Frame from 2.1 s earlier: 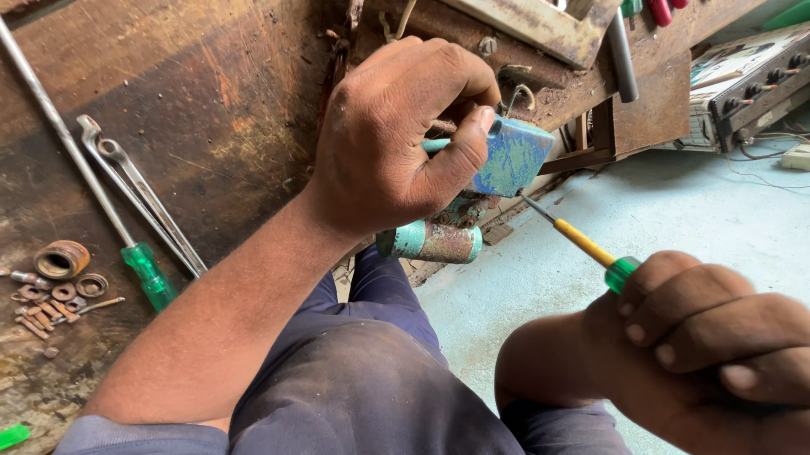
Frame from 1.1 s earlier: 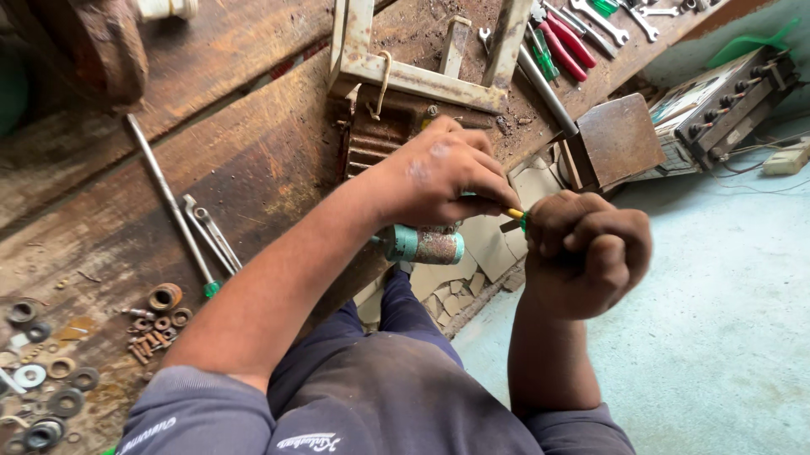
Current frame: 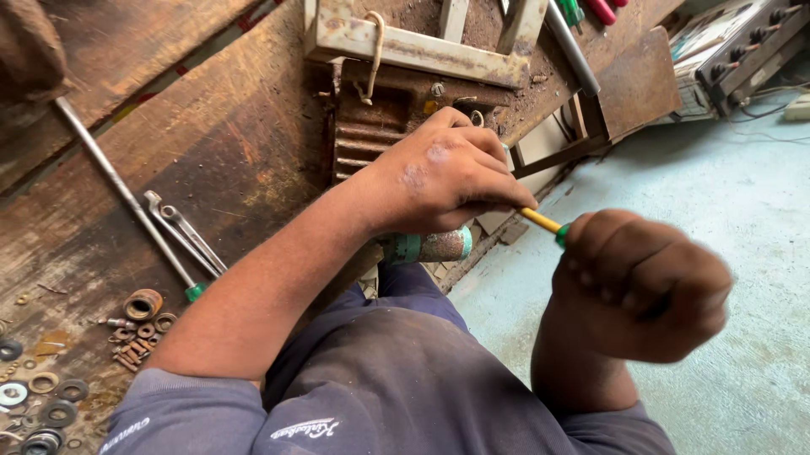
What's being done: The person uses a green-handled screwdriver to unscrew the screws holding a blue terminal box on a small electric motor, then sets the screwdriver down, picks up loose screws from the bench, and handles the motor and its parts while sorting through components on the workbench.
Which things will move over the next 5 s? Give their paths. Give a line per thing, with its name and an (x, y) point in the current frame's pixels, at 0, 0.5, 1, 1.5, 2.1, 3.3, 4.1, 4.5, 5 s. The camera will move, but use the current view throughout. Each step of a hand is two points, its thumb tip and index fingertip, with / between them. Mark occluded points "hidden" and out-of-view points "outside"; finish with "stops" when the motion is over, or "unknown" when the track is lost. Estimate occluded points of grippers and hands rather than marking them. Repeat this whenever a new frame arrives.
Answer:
green-handled screwdriver with yellow-sleeved shaft: (557, 229) (551, 218) (543, 217) (536, 229) (529, 191) (530, 210) (523, 205) (527, 221) (520, 197)
left hand: (504, 212)/(533, 207) (511, 204)/(527, 198) (509, 201)/(517, 191) (502, 207)/(511, 202) (497, 173)/(514, 161) (497, 193)/(514, 182) (492, 182)/(512, 168) (523, 209)/(558, 177) (528, 203)/(540, 198)
right hand: (724, 287)/(638, 303) (740, 268)/(644, 267) (722, 273)/(625, 273) (668, 302)/(604, 310) (671, 204)/(595, 221) (669, 259)/(598, 254) (563, 224)/(597, 232) (554, 219)/(584, 222) (541, 207)/(582, 215)

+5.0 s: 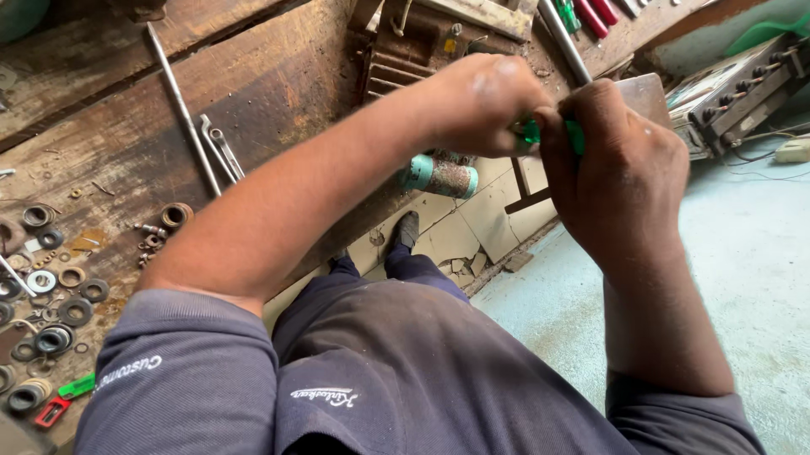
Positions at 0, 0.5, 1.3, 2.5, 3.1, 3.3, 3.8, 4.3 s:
green-handled screwdriver with yellow-sleeved shaft: (524, 130) (571, 132) hidden (570, 120) (570, 118) (560, 109) (540, 92) (553, 46)
left hand: (531, 151)/(541, 147) (573, 141)/(564, 137) (564, 72)/(575, 71) (586, 160)/(595, 150) (584, 158)/(577, 143) (578, 154)/(572, 145) (578, 84)/(560, 97) (562, 65)/(551, 83)
right hand: (541, 114)/(576, 126) (539, 131)/(578, 126) (534, 56)/(566, 44) (596, 103)/(613, 127) (548, 113)/(598, 129) (544, 126)/(586, 131) (555, 90)/(609, 85) (537, 81)/(580, 52)

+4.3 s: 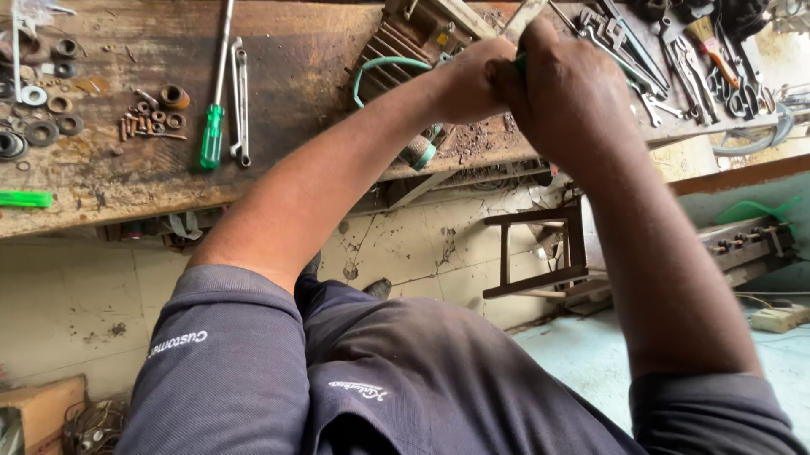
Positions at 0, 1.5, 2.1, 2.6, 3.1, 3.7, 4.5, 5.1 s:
green-handled screwdriver with yellow-sleeved shaft: (519, 59) hidden hidden (493, 106) (497, 160) (494, 200) (483, 204) (460, 189)
left hand: (529, 91)/(517, 102) (529, 84)/(537, 69) (538, 88)/(552, 64) (481, 113)/(492, 101) (432, 129)/(434, 115) (439, 199)/(481, 144) (436, 199)/(476, 143) (436, 177)/(457, 149)

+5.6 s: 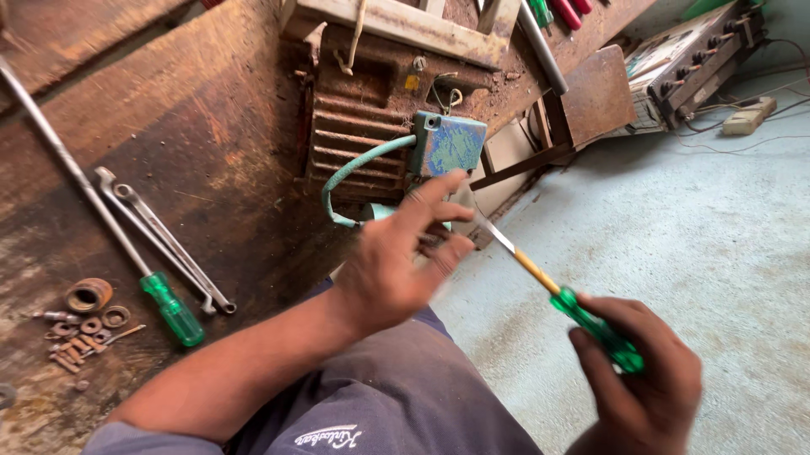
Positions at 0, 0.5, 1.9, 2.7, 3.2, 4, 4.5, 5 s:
green-handled screwdriver with yellow-sleeved shaft: (556, 291) (534, 339) (556, 319) (522, 227) (522, 213) (522, 211) (517, 218) (533, 215)
left hand: (467, 247)/(467, 185) (448, 326)/(431, 313) (412, 221)/(394, 231) (417, 187)/(444, 110) (440, 192)/(461, 136) (443, 192)/(467, 154) stops
right hand: (574, 335)/(586, 298) (569, 372)/(567, 338) (606, 358)/(606, 327) (547, 250)/(568, 237) (530, 242)/(596, 235) (691, 297)/(613, 284) (701, 349)/(595, 317) (722, 293)/(612, 290)

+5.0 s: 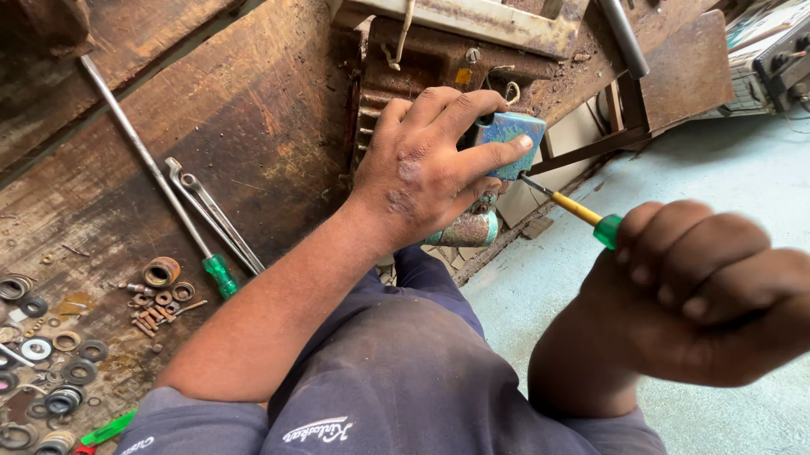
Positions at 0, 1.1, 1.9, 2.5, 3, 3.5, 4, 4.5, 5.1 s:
green-handled screwdriver with yellow-sleeved shaft: (597, 222) (588, 236) (599, 224) (577, 231) (574, 225) (611, 225) (593, 219) (591, 205) (587, 231)
right hand: outside/(686, 317) (720, 313)/(662, 303) (808, 370)/(695, 312) (778, 429)/(659, 318) (765, 334)/(680, 313) outside/(719, 303) outside/(698, 282) (781, 246)/(705, 274) (753, 314)/(666, 311)

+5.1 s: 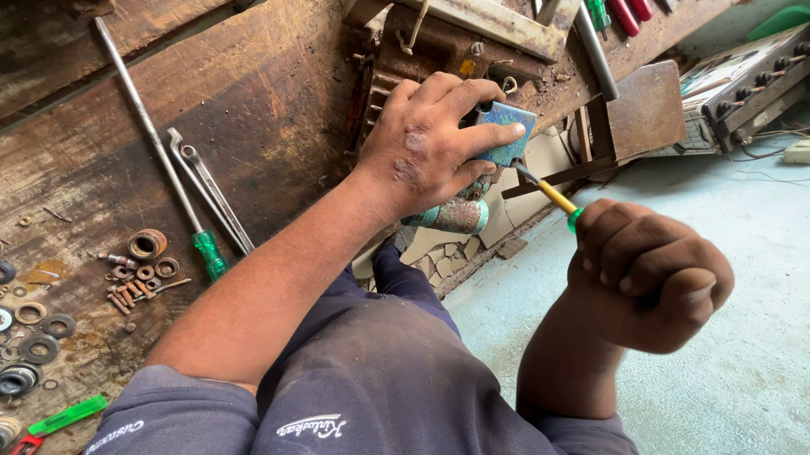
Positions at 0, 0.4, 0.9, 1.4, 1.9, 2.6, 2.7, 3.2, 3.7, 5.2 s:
green-handled screwdriver with yellow-sleeved shaft: (572, 211) (571, 210) (570, 188) (557, 200) (574, 194) (564, 193) (567, 191) (572, 184) (578, 176) (585, 175)
left hand: (489, 175)/(517, 131) (490, 175)/(517, 133) (491, 174)/(518, 132) (496, 173)/(516, 131) (495, 172)/(520, 129) (491, 162)/(521, 125) (493, 163)/(523, 126) (491, 164)/(521, 125) (481, 154)/(516, 114) (474, 161)/(511, 124)
right hand: (716, 275)/(641, 285) (730, 276)/(647, 281) (687, 254)/(647, 262) (707, 276)/(646, 280) (622, 215)/(649, 227) (591, 229)/(619, 221) (591, 219)/(625, 218) (600, 237)/(608, 201) (687, 184)/(621, 187) (804, 220)/(653, 214)

